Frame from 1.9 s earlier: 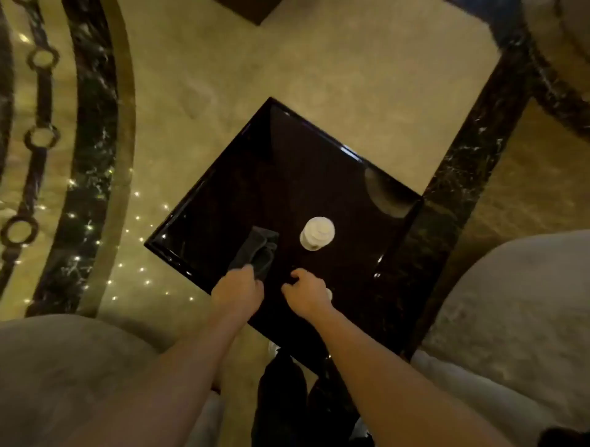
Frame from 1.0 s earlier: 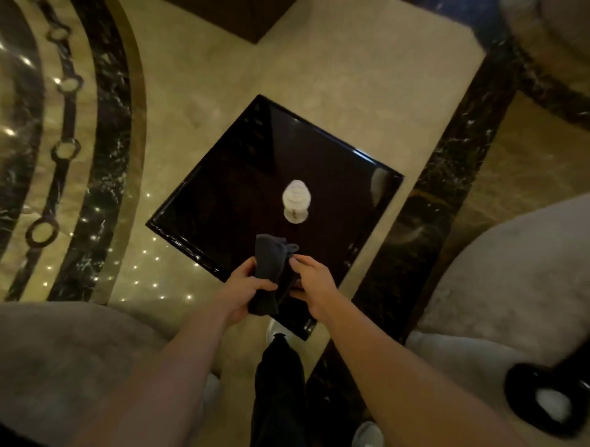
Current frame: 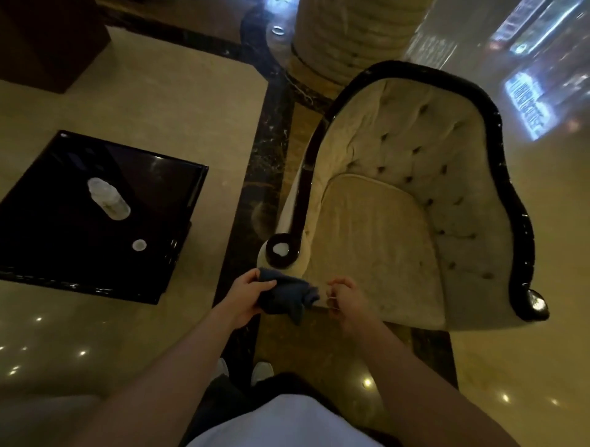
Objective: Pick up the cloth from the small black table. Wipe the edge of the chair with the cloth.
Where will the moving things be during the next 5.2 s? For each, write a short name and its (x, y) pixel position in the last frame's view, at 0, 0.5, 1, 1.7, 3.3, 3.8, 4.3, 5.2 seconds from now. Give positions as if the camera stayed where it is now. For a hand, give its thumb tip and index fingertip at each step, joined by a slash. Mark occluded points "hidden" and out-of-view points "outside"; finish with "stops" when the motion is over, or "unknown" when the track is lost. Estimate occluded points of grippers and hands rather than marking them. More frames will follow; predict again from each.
dark gray cloth: (287, 295) (303, 286) (318, 267) (292, 284) (292, 224) (299, 228) (298, 218) (305, 191)
left hand: (275, 283)/(277, 275) (303, 293)/(306, 263) (305, 289)/(292, 285) (301, 274)/(303, 279) unknown
right hand: (334, 290)/(326, 286) (312, 274)/(307, 261) (329, 230)/(322, 230) (304, 284)/(296, 266) (272, 243)/(266, 224) (298, 250)/(283, 234) (291, 237)/(279, 224) (299, 204)/(288, 196)

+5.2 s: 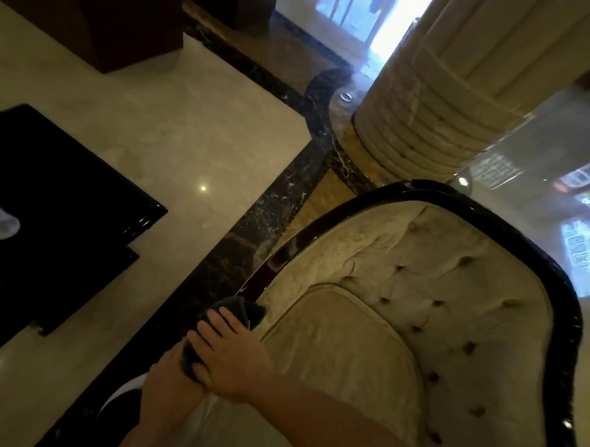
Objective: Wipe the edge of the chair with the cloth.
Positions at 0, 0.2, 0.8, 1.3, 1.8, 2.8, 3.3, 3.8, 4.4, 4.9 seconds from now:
dark gray cloth: (224, 330) (262, 275) (386, 188) (388, 190) (438, 189) (527, 242) (562, 276) (569, 328) (562, 435) outside
left hand: (210, 345)/(198, 335) (251, 304)/(237, 286) (329, 232)/(305, 209) (356, 201)/(353, 188) (413, 191)/(407, 175) (504, 235)/(516, 207) (543, 268)/(556, 238) (544, 308)/(581, 292) (541, 397)/(566, 392) (549, 432)/(566, 425)
right hand: (193, 357)/(194, 327) (243, 271)/(249, 255) (369, 180)/(376, 183) (368, 185)/(367, 181) (425, 179)/(425, 170) (520, 225)/(513, 226) (560, 258)/(554, 255) (568, 320)/(581, 324) (560, 407)/(580, 415) outside

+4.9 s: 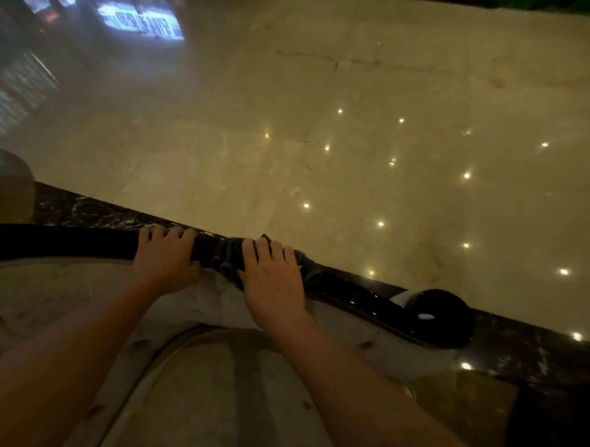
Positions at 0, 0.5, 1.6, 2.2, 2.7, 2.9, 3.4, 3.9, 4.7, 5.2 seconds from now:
dark gray cloth: (265, 261) (333, 286) (447, 312) (450, 333) (438, 321) (441, 327) (434, 303) (455, 312) (294, 269) (285, 264)
left hand: (200, 262)/(193, 231) (287, 292)/(290, 256) (372, 257)/(351, 286) (370, 256)/(355, 285) (371, 256)/(358, 283) (369, 256)/(356, 282) (370, 255)/(355, 280) (367, 255)/(355, 280) (225, 214)/(224, 221) (227, 274)/(244, 277)
right hand: (240, 268)/(250, 239) (313, 291)/(320, 259) (415, 303)/(417, 280) (426, 327)/(422, 302) (450, 313)/(463, 299) (432, 309)/(466, 311) (419, 284)/(424, 281) (414, 304)/(402, 301) (231, 275)/(243, 241) (242, 271)/(235, 229)

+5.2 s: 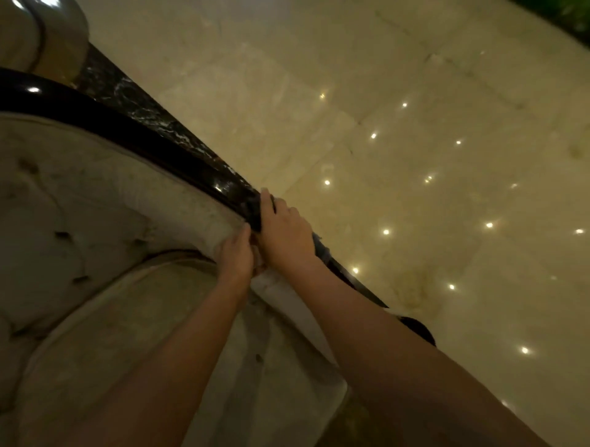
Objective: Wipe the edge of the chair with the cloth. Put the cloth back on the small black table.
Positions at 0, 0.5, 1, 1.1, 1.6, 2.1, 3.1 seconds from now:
dark gray cloth: (297, 238) outside outside outside hidden hidden outside
left hand: (244, 224)/(256, 232) (345, 415)/(347, 415) outside unknown
right hand: (257, 226)/(268, 186) outside/(350, 425) unknown

